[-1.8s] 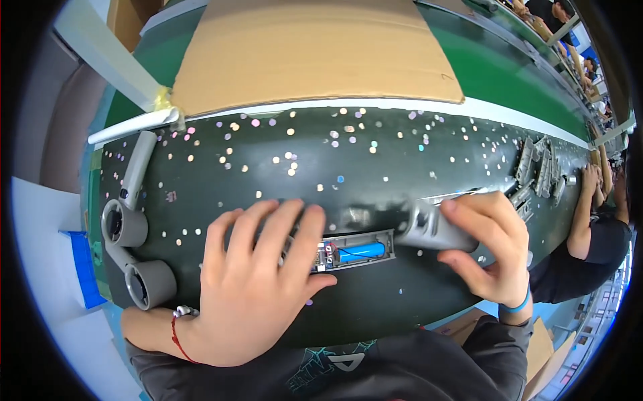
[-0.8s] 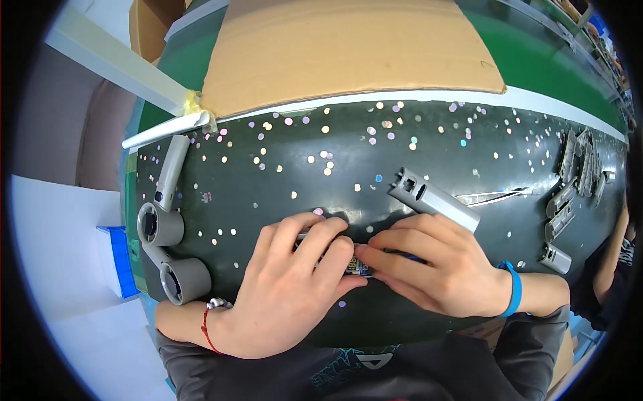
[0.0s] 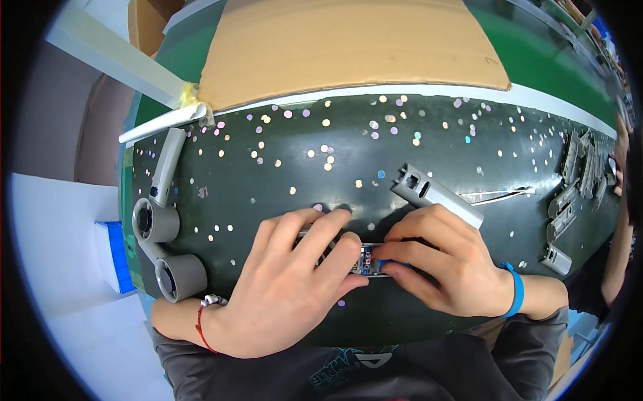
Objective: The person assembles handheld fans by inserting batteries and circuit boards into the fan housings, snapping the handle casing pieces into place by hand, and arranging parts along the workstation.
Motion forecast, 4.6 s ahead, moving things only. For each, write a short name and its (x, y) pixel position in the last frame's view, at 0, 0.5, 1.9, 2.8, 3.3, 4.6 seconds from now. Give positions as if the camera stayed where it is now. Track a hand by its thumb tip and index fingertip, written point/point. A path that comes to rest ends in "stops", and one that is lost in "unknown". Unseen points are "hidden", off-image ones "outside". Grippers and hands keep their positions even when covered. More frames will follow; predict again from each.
gray handheld fan: (352, 260) (353, 265) (353, 281) (351, 281) (348, 282) (355, 281)
gray handle cover: (437, 197) (436, 197) (464, 194) stops
metal tweezers: (500, 194) hidden (507, 208) (374, 260) (371, 262) (494, 140)
left hand: (353, 286)/(349, 248) (351, 289)/(347, 251) (325, 265)/(349, 258) (324, 262)/(354, 242) (326, 263)/(360, 236) (327, 261)/(356, 235)
right hand: (390, 270)/(384, 255) (454, 219)/(449, 185) (522, 208)/(508, 191) (416, 247)/(382, 240) (414, 243)/(377, 242) (507, 167)/(497, 136)

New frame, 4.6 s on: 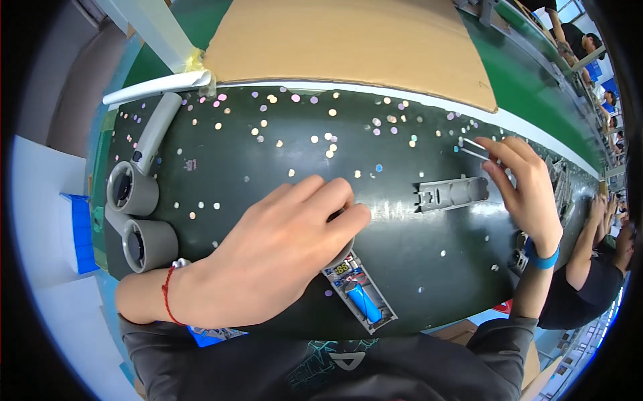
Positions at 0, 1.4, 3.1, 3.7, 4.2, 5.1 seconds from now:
gray handheld fan: (345, 271) (368, 254) (360, 211) (386, 197) (385, 241) (613, 228)
gray handle cover: (452, 193) (388, 263) hidden hidden hidden hidden
metal tweezers: (478, 150) (485, 165) stops
left hand: (314, 250)/(350, 224) (339, 282)/(340, 229) (340, 246)/(355, 193) (349, 231)/(342, 181) (354, 270)/(341, 199) (350, 222)/(360, 170)
right hand: (487, 175)/(481, 148) (377, 288)/(366, 239) (378, 253)/(392, 226) (368, 239)/(374, 193) (368, 258)/(375, 249) (487, 195)/(535, 83)

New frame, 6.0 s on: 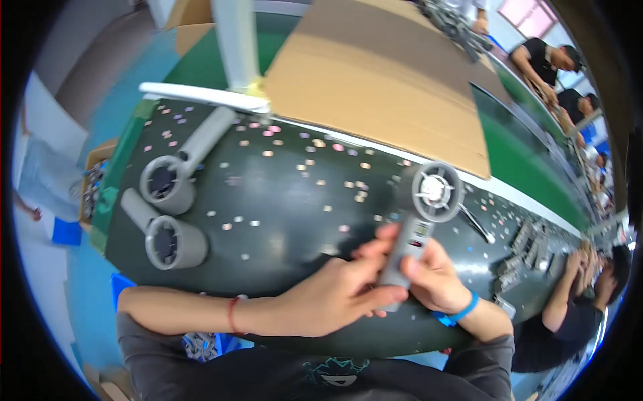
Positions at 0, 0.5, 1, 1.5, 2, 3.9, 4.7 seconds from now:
gray handheld fan: (418, 226) (421, 52) stops
gray handheld fan: (186, 160) (186, 160) (328, 229) (364, 249) (370, 266) (384, 222) (361, 252)
left hand: (395, 296)/(388, 294) (268, 198)/(243, 173) (309, 246)/(316, 219) (368, 259)/(365, 226) (367, 276)/(369, 239) (381, 223)/(378, 203) (232, 290)/(203, 223)
right hand: (423, 250)/(382, 220) (426, 92)/(430, 69) (443, 225)/(437, 196) (438, 233)/(429, 207) (415, 273)/(406, 251) unknown

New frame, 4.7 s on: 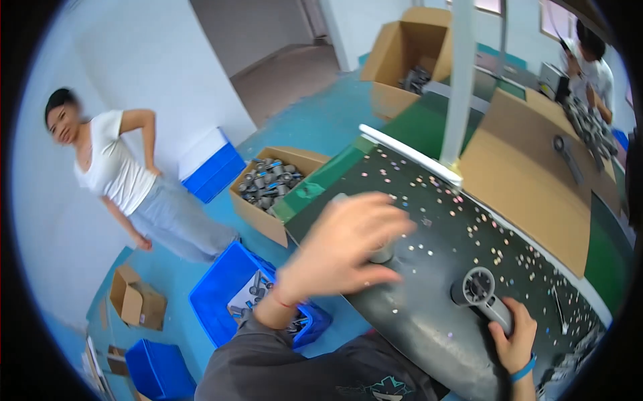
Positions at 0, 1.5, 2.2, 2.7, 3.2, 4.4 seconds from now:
gray handheld fan: (486, 301) (454, 297) (454, 297) (428, 290) (378, 263) (155, 318)
gray handheld fan: (377, 249) (479, 290) (529, 272) (510, 275) (407, 273) (140, 332)
left hand: (394, 288)/(412, 232) (434, 312)/(470, 276) (455, 277)/(498, 228) (410, 299)/(438, 289) (419, 275)/(419, 224) (125, 331)/(116, 325)
right hand: (490, 328)/(506, 304) (464, 334)/(486, 289) (500, 305)/(520, 274) (486, 314)/(513, 283) (402, 263)/(394, 231) (366, 265)/(328, 252)

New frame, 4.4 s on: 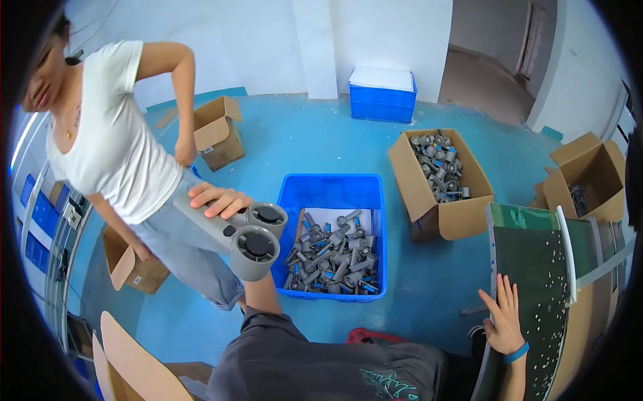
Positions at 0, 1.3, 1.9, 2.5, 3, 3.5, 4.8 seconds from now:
gray handheld fan: (251, 215) (213, 221) (183, 256) (202, 274) (88, 224) (88, 224) hidden
gray handheld fan: (231, 239) hidden (116, 364) (116, 364) (116, 364) (116, 364) hidden
blue crate of fan bodies: (330, 239) (330, 239) (330, 239) (330, 239) (330, 239) (330, 239) (320, 253)
left hand: (195, 206)/(189, 194) (177, 214)/(180, 204) (164, 227)/(169, 202) (169, 234)/(176, 250) (334, 237)/(353, 225) (78, 238)/(100, 237) (364, 325)/(362, 307)
right hand: (489, 326)/(480, 295) (475, 277)/(484, 245) (489, 291)/(490, 259) (495, 295)/(494, 263) (491, 291)/(488, 261) (329, 342)/(247, 337) (495, 316)/(497, 285)

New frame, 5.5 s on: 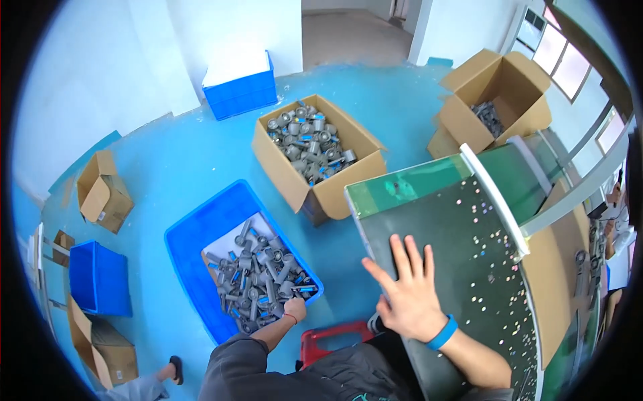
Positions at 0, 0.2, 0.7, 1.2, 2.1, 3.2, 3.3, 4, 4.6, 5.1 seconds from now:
blue crate of fan bodies: (244, 266) (261, 267) (282, 271) (272, 273) stops
gray fan with exposed battery: hidden hidden hidden hidden hidden (488, 256) (488, 261) (461, 240) stops
gray fan body with grille: hidden hidden hidden hidden hidden (497, 283) (497, 287) (484, 306) stops
gray fan with exposed battery: hidden hidden hidden hidden hidden (453, 322) (452, 323) (487, 347) (495, 347) (495, 347)
left hand: (300, 307)/(299, 308) (330, 304)/(329, 301) (353, 319)/(350, 320) (342, 287)/(325, 270) (328, 254)/(343, 255) (494, 294)/(488, 274) (496, 297)/(490, 278) (474, 251)/(464, 251) (397, 286)/(373, 282) (318, 313)/(319, 288)

